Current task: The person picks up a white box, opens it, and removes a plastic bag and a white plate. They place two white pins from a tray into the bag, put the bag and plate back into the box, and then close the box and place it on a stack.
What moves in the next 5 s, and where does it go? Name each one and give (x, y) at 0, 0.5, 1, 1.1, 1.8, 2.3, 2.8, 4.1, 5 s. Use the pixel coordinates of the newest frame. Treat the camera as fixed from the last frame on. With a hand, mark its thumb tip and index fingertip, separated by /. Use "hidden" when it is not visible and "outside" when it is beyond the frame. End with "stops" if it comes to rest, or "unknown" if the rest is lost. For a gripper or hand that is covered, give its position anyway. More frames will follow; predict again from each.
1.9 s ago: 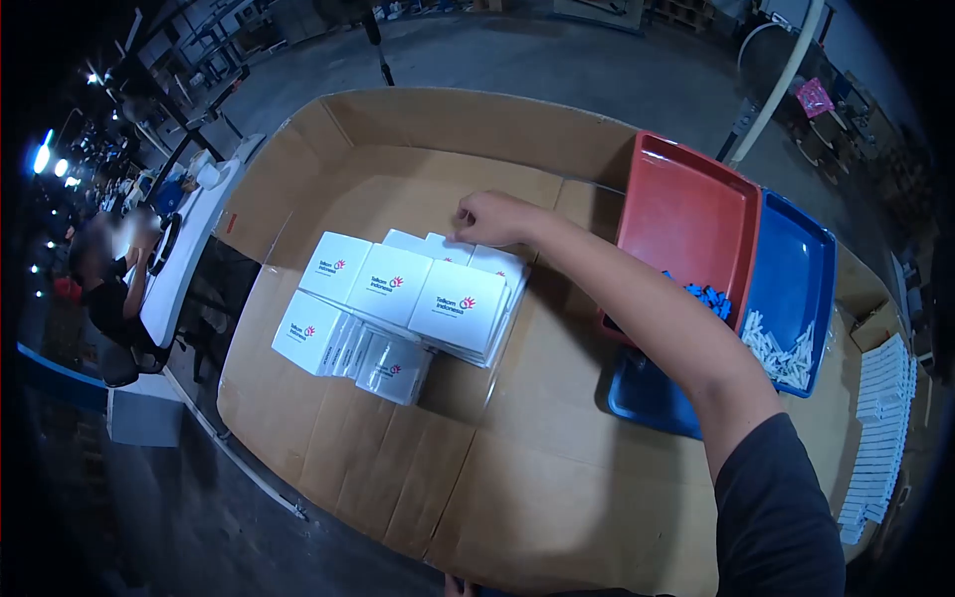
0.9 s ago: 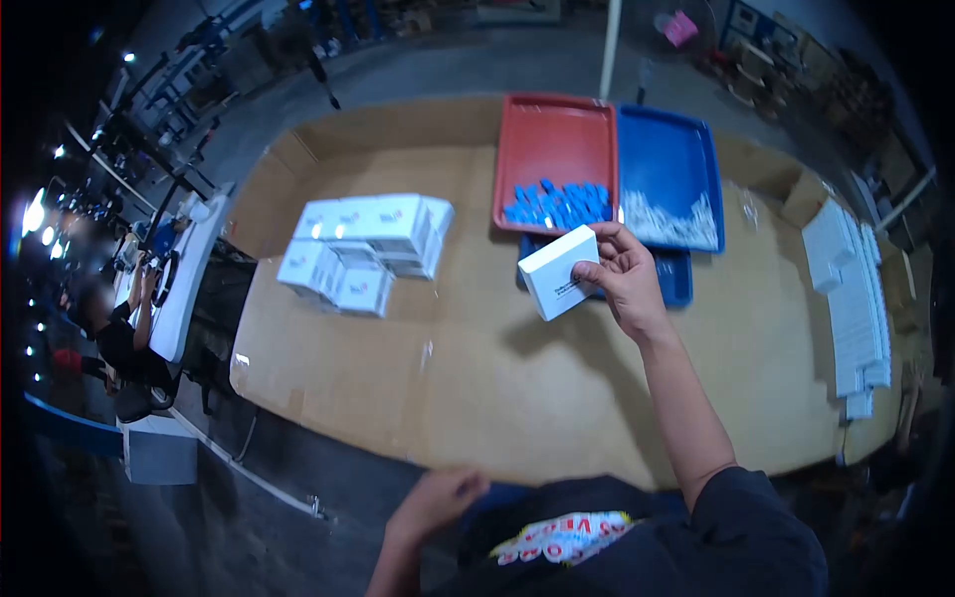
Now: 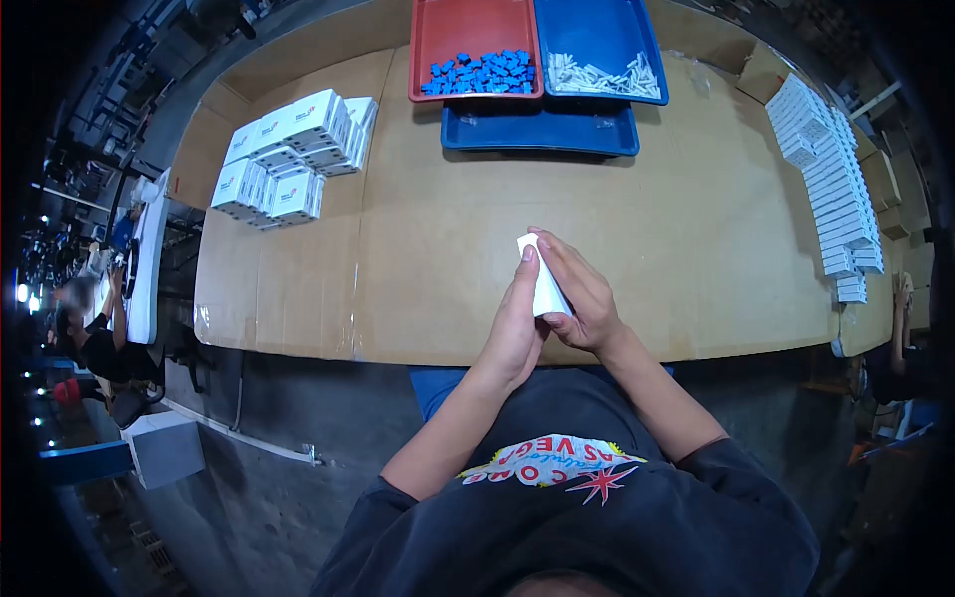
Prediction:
white plastic box base: (539, 278) (511, 274) (500, 240) (501, 239) (505, 244) (515, 265) (508, 252) (525, 273) (505, 245)
white square box lid: (548, 278) (524, 275) (510, 242) (511, 241) (519, 243) (524, 262) (519, 246) (542, 272) (523, 243)
left hand: (523, 248)/(556, 247) (495, 248)/(529, 240) (503, 240)/(488, 204) (503, 245)/(488, 203) (524, 264)/(477, 198) (538, 296)/(500, 217) (503, 274)/(502, 216) (496, 240)/(543, 240) (508, 244)/(517, 230)
right hand: (541, 318)/(542, 241) (535, 303)/(520, 234) (520, 289)/(518, 239) (522, 289)/(519, 240) (547, 251)/(535, 231) (518, 277)/(519, 238) (514, 262)/(514, 229) (530, 314)/(531, 233) (539, 279)/(534, 238)

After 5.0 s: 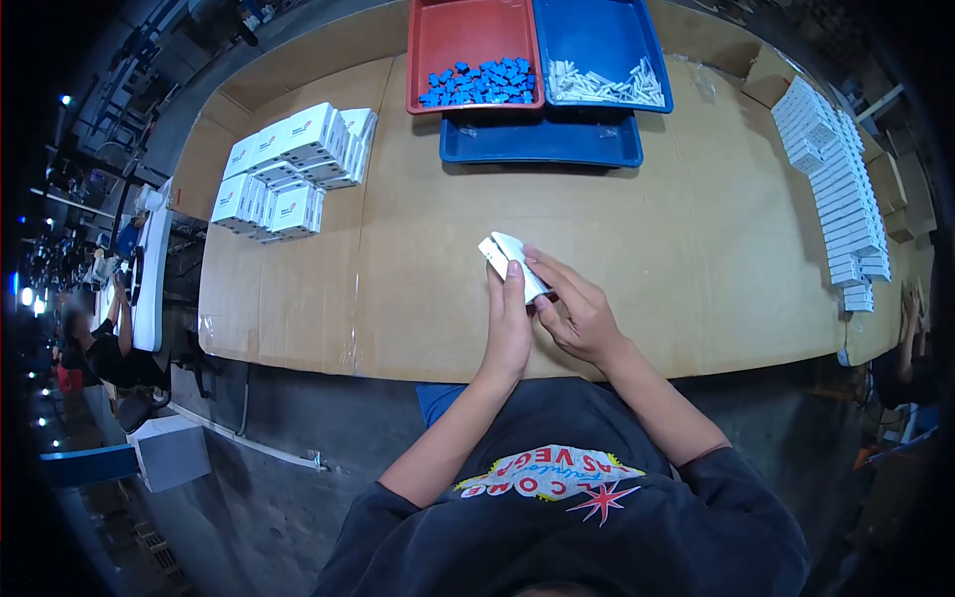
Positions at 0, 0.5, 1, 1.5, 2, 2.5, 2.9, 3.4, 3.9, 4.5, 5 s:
white plastic box base: (503, 266) (500, 277) (530, 278) (505, 260) (482, 279) (491, 295) (500, 269) stops
white square box lid: (521, 264) (514, 270) (545, 269) (515, 261) (578, 254) (559, 275) (559, 243) stops
small clear plastic bag: hidden hidden hidden hidden hidden (607, 128) (607, 128) (606, 130) (587, 152) (515, 286) (502, 291)
left hand: (506, 265)/(516, 248) (498, 275)/(517, 260) (556, 316)/(500, 222) (504, 269)/(499, 230) (451, 273)/(466, 243) (509, 332)/(505, 301) (509, 299)/(505, 297) (516, 330)/(505, 340) (526, 324)/(530, 328) (496, 273)/(502, 278) (465, 282)/(469, 282)
right hand: (537, 301)/(532, 260) (535, 299)/(525, 266) (555, 269)/(537, 256) (524, 307)/(524, 262) (604, 253)/(593, 247) (575, 308)/(574, 286) (599, 180)/(598, 170) (599, 135)/(606, 130) (604, 157)/(601, 163) (573, 269)/(565, 267) (548, 270)/(537, 277)

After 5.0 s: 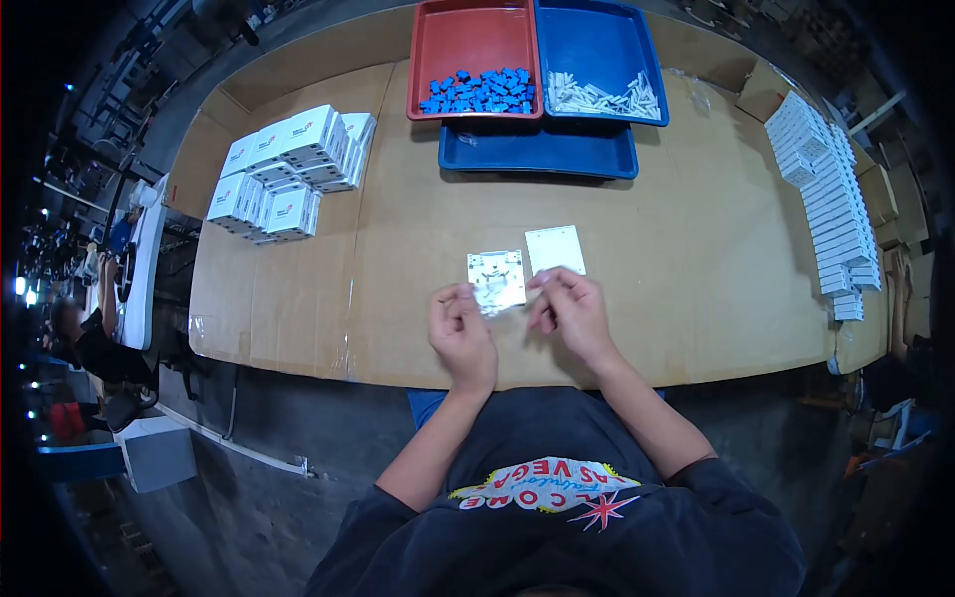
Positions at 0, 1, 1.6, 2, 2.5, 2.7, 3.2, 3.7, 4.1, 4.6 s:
small clear plastic bag: (500, 297) (509, 286) (537, 292) (508, 276) (511, 280) (519, 278) (511, 305) (519, 298) (518, 303) (520, 315)
left hand: (463, 288)/(466, 288) (473, 282)/(479, 284) (520, 299)/(522, 297) (505, 298)/(503, 297) (517, 306)/(511, 301) (515, 300)/(518, 300) (503, 290)/(512, 291) (501, 292)/(499, 280) (538, 326)/(515, 272) (538, 325)/(527, 292)
right hand: (545, 277)/(533, 284) (540, 269)/(527, 275) (551, 273)/(540, 279) (545, 296)/(550, 273) (534, 293)/(534, 283) (542, 287)/(538, 279) (532, 302)/(525, 296) (540, 293)/(527, 289) (539, 303)/(531, 285) (545, 303)/(545, 290)

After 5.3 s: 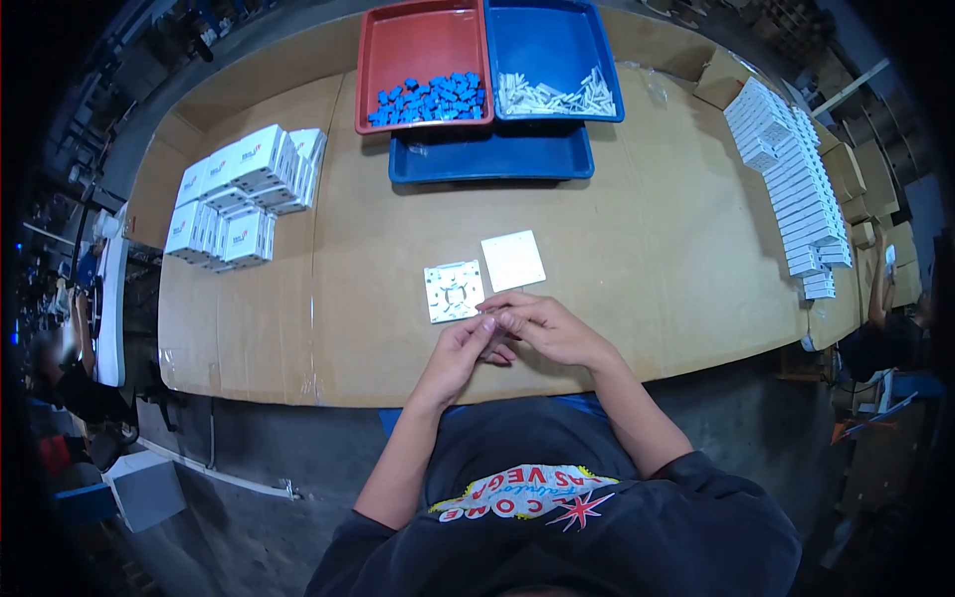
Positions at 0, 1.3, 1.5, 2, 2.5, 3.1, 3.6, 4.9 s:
small metal screw: hidden hidden hidden (586, 108) (520, 290) (496, 312) hidden hidden
left hand: (488, 320)/(512, 326) (471, 306)/(511, 312) (472, 307)/(512, 312) (473, 306)/(513, 310) (469, 300)/(514, 307) (476, 308)/(506, 314) (477, 310)/(504, 311) (477, 306)/(515, 310)
right hand: (503, 318)/(491, 331) (588, 97)/(590, 91) (587, 96)/(590, 91) (594, 106)/(590, 107) (526, 283)/(523, 276) (503, 309)/(501, 306) (497, 311)/(492, 318) (560, 203)/(557, 204)

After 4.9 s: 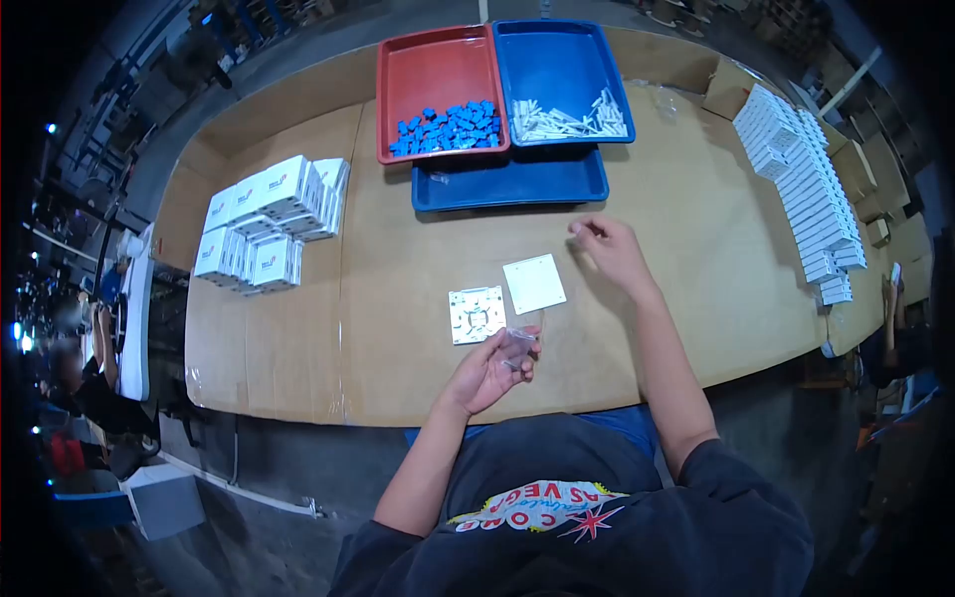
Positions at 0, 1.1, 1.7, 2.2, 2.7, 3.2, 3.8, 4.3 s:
white plastic pin: hidden (614, 121) (574, 231) (528, 325) (521, 342) (519, 350) (513, 362) (510, 364)
right hand: (577, 226)/(574, 227) (616, 123)/(615, 119) (582, 231)/(582, 224) (537, 325)/(534, 318) (536, 343)/(528, 336) (534, 348)/(527, 345) (517, 343)/(517, 351) (515, 338)/(511, 344)

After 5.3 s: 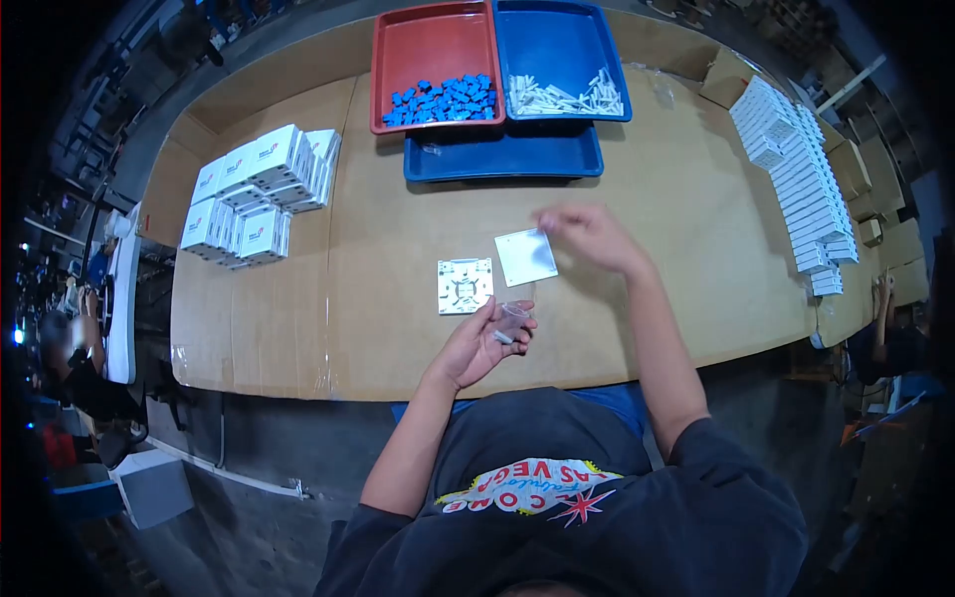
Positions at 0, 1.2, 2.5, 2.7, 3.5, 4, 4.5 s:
small thin pin: hidden hidden (600, 111) (575, 188) (512, 307) hidden hidden
right hand: (552, 220)/(545, 226) (610, 90)/(603, 85) (613, 113)/(599, 107) (579, 193)/(570, 186) (524, 306)/(521, 301) (513, 308)/(506, 312) (500, 315)/(498, 320)

